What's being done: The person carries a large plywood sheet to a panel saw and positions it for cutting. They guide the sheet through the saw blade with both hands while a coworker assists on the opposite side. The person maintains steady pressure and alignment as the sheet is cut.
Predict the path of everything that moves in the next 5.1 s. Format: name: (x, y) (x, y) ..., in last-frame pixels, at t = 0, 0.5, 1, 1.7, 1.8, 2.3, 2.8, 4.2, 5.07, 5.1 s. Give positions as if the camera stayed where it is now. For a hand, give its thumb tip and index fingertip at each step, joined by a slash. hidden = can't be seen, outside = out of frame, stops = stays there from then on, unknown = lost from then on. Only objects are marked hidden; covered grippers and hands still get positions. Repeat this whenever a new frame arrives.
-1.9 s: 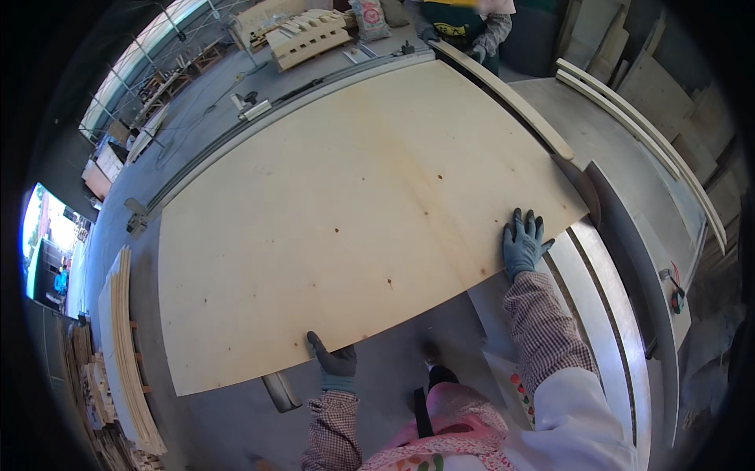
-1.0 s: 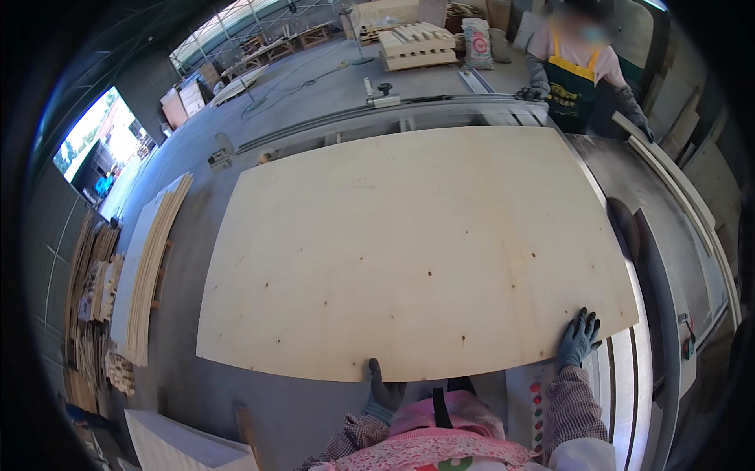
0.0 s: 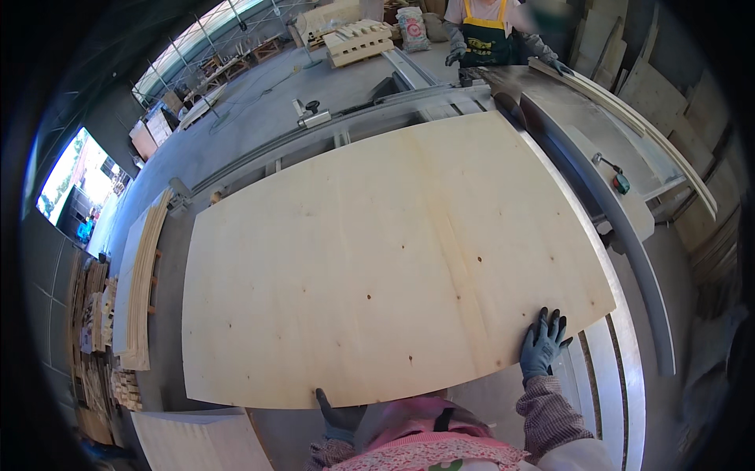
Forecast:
large plywood sheet: (372, 261) (374, 257) (382, 252) (411, 235) (411, 235) (414, 234) (413, 237) (404, 238) stops
left hand: (316, 389)/(339, 373) (296, 396)/(315, 374) (298, 393)/(323, 371) (333, 385)/(357, 360) (334, 383)/(356, 358) (322, 389)/(341, 365) (293, 391)/(310, 373) (284, 388)/(303, 371) (301, 377)/(325, 361) (300, 377)/(324, 360)
right hand: (533, 328)/(545, 309) (536, 325)/(547, 305) (543, 325)/(554, 305) (573, 302)/(582, 283) (572, 303)/(582, 283) (573, 303)/(587, 284) (618, 292)/(631, 295) (626, 277)/(620, 291) (526, 331)/(519, 301) (526, 331)/(519, 301)

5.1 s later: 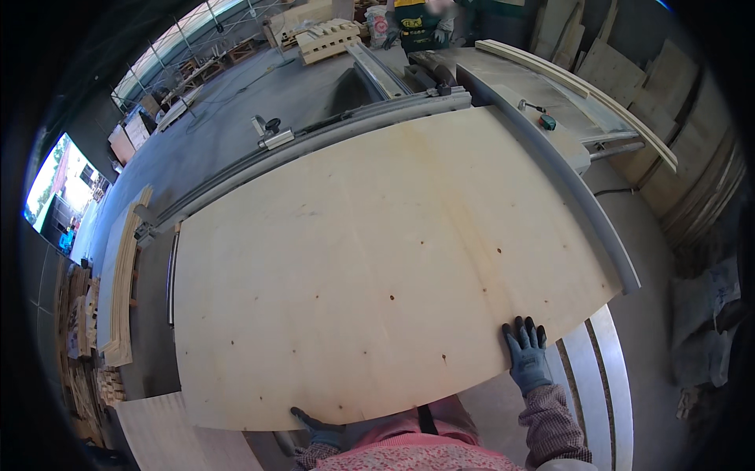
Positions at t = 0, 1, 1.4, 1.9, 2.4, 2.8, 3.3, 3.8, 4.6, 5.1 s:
large plywood sheet: (387, 259) (369, 263) (368, 269) (376, 271) (375, 275) (372, 274) (372, 278) (374, 283) (337, 289) (325, 286)
left hand: (291, 406)/(312, 386) (298, 394)/(309, 376) (301, 394)/(309, 380) (297, 396)/(305, 382) (297, 395)/(306, 381) (302, 395)/(311, 381) (300, 395)/(310, 381) (299, 394)/(309, 381) (309, 398)/(316, 390) (323, 395)/(330, 388)

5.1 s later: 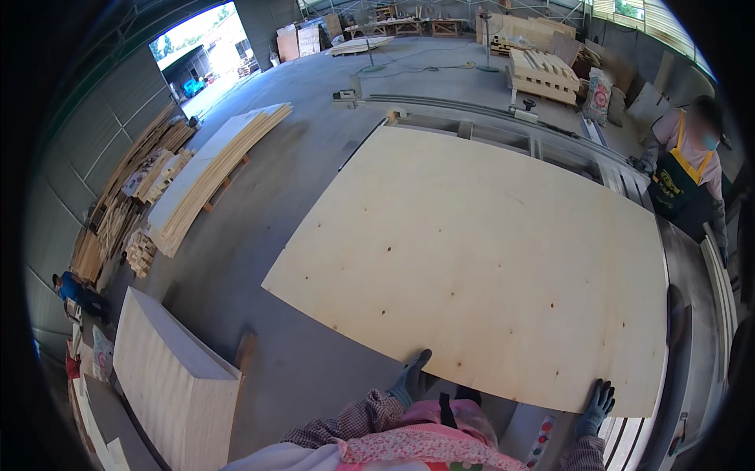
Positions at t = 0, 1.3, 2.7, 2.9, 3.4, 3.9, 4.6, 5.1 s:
large plywood sheet: (495, 259) (526, 268) (572, 269) (573, 269) (566, 266) (562, 265) stops
left hand: (425, 353)/(432, 350) (369, 344)/(394, 339) (438, 350)/(457, 344) (438, 351)/(460, 345) (430, 349)/(457, 347) (440, 348)/(464, 346) (444, 350)/(461, 348) (443, 348)/(457, 343)
right hand: (592, 408)/(604, 383) (581, 417)/(602, 388) (626, 385)/(641, 376) (626, 385)/(640, 375) (625, 381)/(637, 372) stops

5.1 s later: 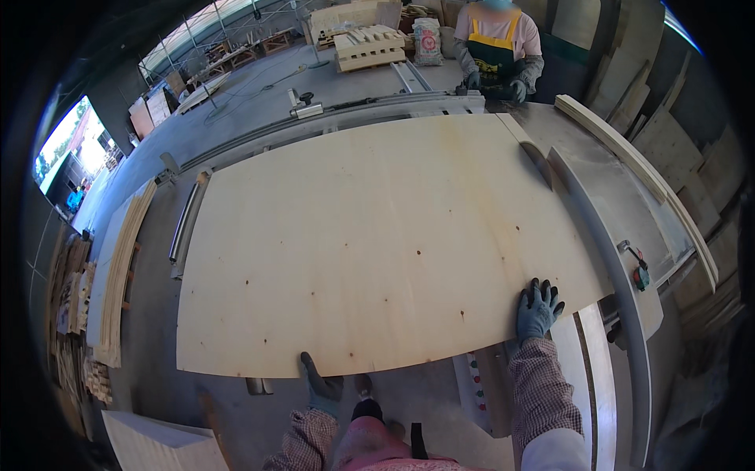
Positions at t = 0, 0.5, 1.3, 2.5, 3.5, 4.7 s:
large plywood sheet: (373, 235) (381, 237) (388, 240) (333, 260) (356, 258) (410, 230)
left hand: (302, 356)/(318, 345) (300, 357)/(315, 346) (296, 355)/(312, 345) (309, 373)/(323, 367) (259, 388)/(281, 370) (290, 372)/(321, 348)
right hand: (525, 295)/(535, 281) (525, 299)/(537, 284) (522, 298)/(535, 284) (516, 324)/(528, 308) (500, 333)/(513, 312) (541, 304)/(552, 286)

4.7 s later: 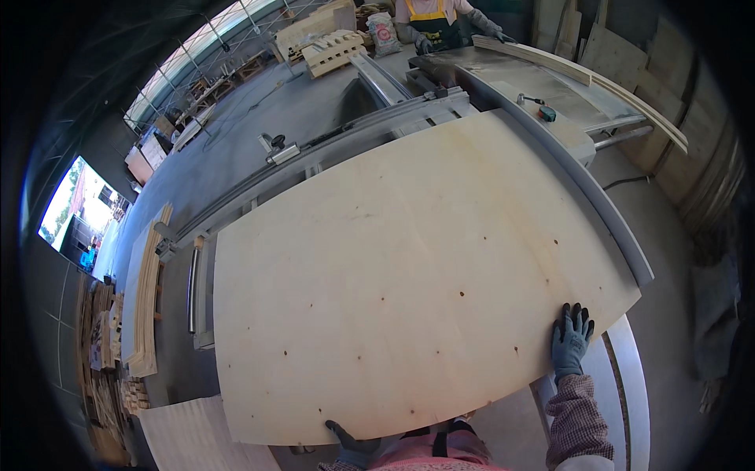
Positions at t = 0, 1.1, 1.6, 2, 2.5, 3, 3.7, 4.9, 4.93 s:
large plywood sheet: (413, 276) (402, 278) (392, 287) (391, 289) (384, 294) (398, 294) (408, 303) (367, 310) (368, 310)
left hand: (321, 425)/(347, 398) (327, 413)/(353, 390) (336, 404)/(357, 387) (340, 408)/(355, 394) (336, 408)/(351, 395) (333, 413)/(350, 398) (333, 411)/(349, 398) (339, 418)/(354, 408) (339, 418)/(354, 408)
right hand: (559, 327)/(569, 307) (531, 337)/(537, 317) (533, 333)/(540, 312) (531, 333)/(538, 313) (527, 338)/(535, 318) (527, 344)/(535, 323) (525, 344)/(534, 324) (516, 354)/(524, 334) (516, 354)/(524, 333)

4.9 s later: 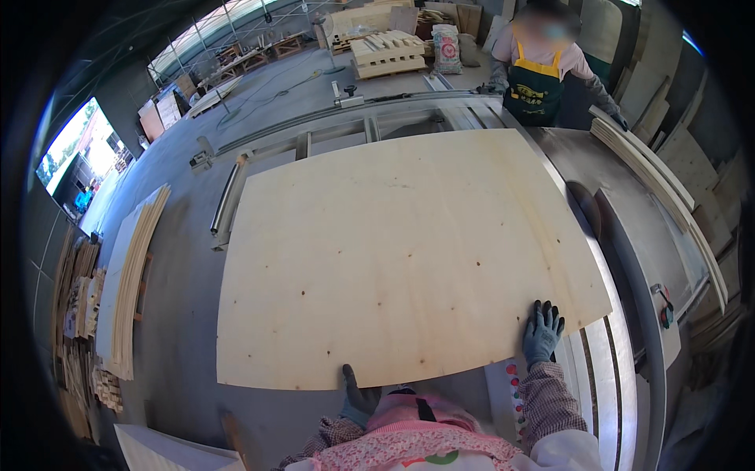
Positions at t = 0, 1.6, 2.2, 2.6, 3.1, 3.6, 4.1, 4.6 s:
large plywood sheet: (403, 253) (423, 239) (445, 220) (444, 212) (441, 200) (437, 205) (437, 209) (438, 215)
right hand: (531, 321)/(540, 302) (544, 315)/(552, 298) (546, 297)/(555, 280) (543, 285)/(551, 272) (543, 275)/(551, 261) (543, 270)/(552, 256) (538, 273)/(548, 262) (538, 275)/(548, 264)

